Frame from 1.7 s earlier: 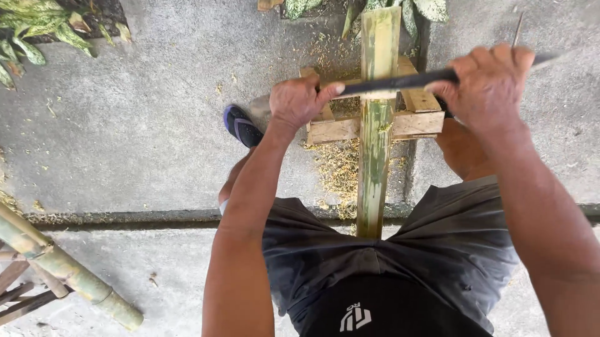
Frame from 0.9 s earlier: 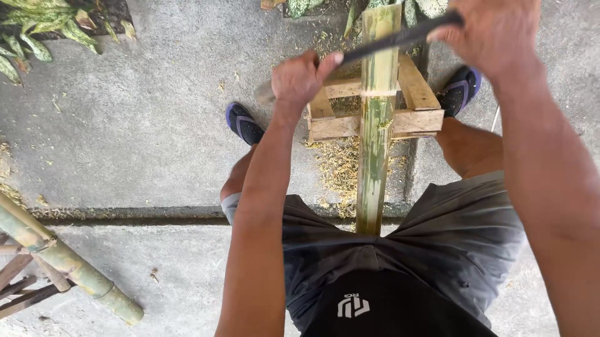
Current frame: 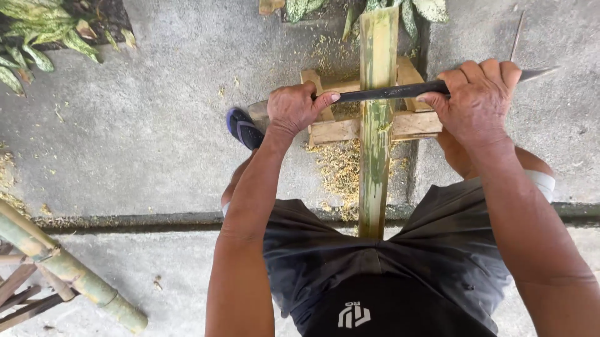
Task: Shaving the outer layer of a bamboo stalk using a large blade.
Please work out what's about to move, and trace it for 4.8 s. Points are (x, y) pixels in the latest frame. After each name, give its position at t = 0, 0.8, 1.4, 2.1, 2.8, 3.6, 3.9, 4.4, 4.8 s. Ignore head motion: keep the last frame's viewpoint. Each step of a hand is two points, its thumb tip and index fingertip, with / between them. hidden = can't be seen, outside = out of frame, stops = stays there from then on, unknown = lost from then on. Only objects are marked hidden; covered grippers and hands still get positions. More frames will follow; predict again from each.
long dark machete with wooden handle: (398, 92) (399, 97) (407, 134) (477, 147) (365, 66) (374, 27) (372, 32) (373, 34) (377, 11)
left hand: (336, 96)/(310, 101) (342, 103)/(314, 111) (353, 204)/(331, 184) (391, 207)/(372, 193) (308, 121)/(297, 113) (308, 41)/(295, 37) (308, 40)/(295, 41) (312, 41)/(297, 37) (314, 37)/(299, 35)
right hand: (426, 96)/(453, 81) (429, 102)/(453, 93) (420, 131)/(446, 102) (446, 144)/(431, 138) (425, 60)/(449, 27) (424, 13)/outside (424, 15)/outside (424, 29)/outside (428, 16)/outside

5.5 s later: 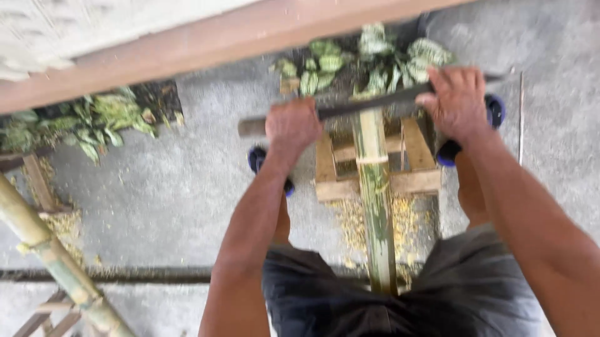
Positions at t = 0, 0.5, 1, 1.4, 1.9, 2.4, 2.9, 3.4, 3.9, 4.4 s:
long dark machete with wooden handle: (370, 104) (373, 102) (377, 110) (379, 92) (379, 108) (381, 106) (385, 99) (385, 90) (383, 109) (381, 109)
left hand: (318, 110)/(307, 113) (313, 111)/(307, 110) (324, 123)/(308, 121) (318, 115)/(310, 116) (321, 126)/(307, 123) (325, 132)/(311, 124) (327, 137)/(313, 128) (326, 130)/(315, 125) (325, 137)/(310, 128) (322, 137)/(308, 132)
right hand: (415, 100)/(432, 69) (422, 98)/(434, 66) (420, 97)/(440, 64) (418, 94)/(437, 63) (416, 102)/(438, 66) (416, 91)/(441, 57) (413, 100)/(437, 66) (409, 100)/(432, 61) (413, 105)/(435, 72) (415, 112)/(440, 80)

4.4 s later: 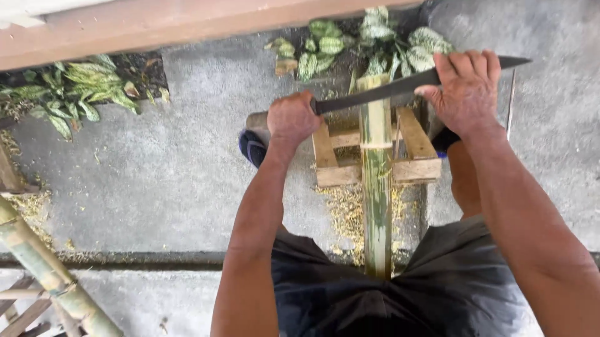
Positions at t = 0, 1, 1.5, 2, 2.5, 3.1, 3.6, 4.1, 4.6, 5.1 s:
long dark machete with wooden handle: (382, 92) (384, 103) (384, 89) (386, 112) (384, 109) (383, 77) (384, 84) (376, 92) (371, 97) (373, 96)
left hand: (322, 119)/(308, 113) (322, 113)/(309, 109) (321, 113)/(308, 111) (323, 134)/(309, 125) (324, 130)/(308, 122) (316, 110)/(306, 105) (323, 112)/(310, 106) (317, 105)/(303, 108) (313, 107)/(308, 109) (317, 109)/(308, 111)
right hand: (417, 95)/(440, 66) (419, 89)/(445, 61) (416, 87)/(444, 58) (415, 113)/(442, 81) (414, 112)/(439, 80) (416, 85)/(436, 54) (413, 85)/(437, 52) (418, 91)/(435, 58) (419, 95)/(430, 63) (422, 99)/(430, 67)

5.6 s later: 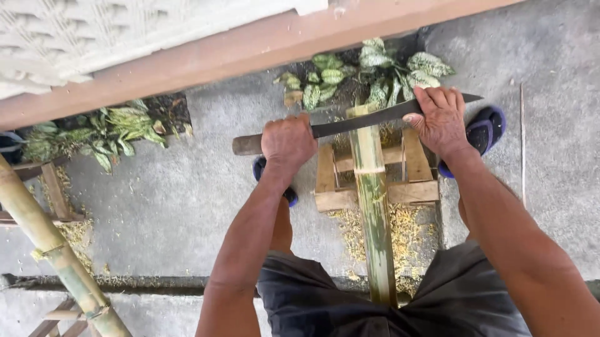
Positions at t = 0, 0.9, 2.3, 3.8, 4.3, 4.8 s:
long dark machete with wooden handle: (360, 122) (366, 105) (370, 92) (371, 111) stops
left hand: (310, 126)/(302, 127) (311, 126)/(302, 126) (314, 115)/(301, 117) (315, 130)/(306, 129) stops
right hand: (409, 110)/(420, 79) (409, 107)/(423, 73) (409, 86)/(426, 53) (414, 113)/(428, 81) (413, 114)/(427, 83) (411, 102)/(427, 71)

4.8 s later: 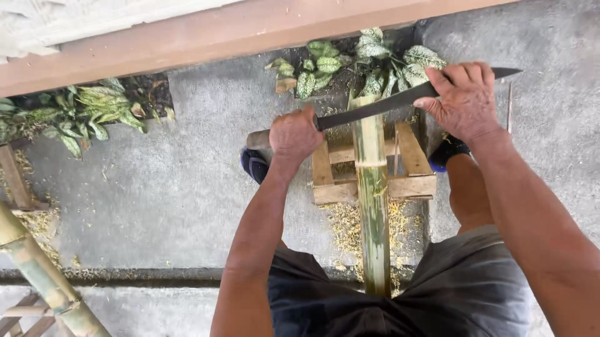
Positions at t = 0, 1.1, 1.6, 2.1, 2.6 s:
long dark machete with wooden handle: (379, 107) (379, 92) (374, 89) (374, 91) (374, 144)
left hand: (320, 126)/(309, 127) (320, 132)/(309, 118) (327, 113)/(307, 120) (331, 116)/(310, 125) (333, 158)/(313, 165)
right hand: (417, 102)/(431, 72) (425, 93)/(426, 64) (407, 84)/(420, 76) (405, 94)/(420, 81) (408, 141)/(426, 133)

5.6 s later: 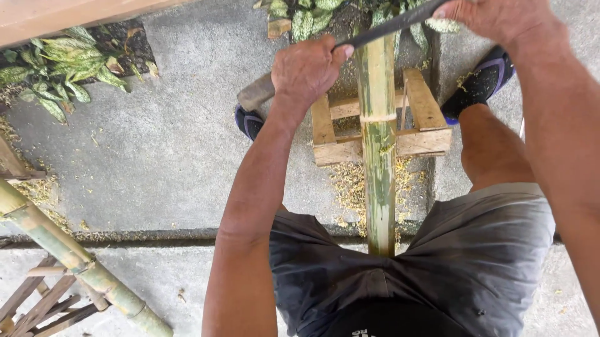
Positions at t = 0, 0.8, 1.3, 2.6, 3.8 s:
long dark machete with wooden handle: (392, 25) (400, 74) (399, 41) (402, 82) (401, 41)
left hand: (349, 52)/(328, 65) (361, 92)/(337, 99) (353, 65)/(329, 76) (352, 106)/(328, 113) (351, 68)/(324, 73)

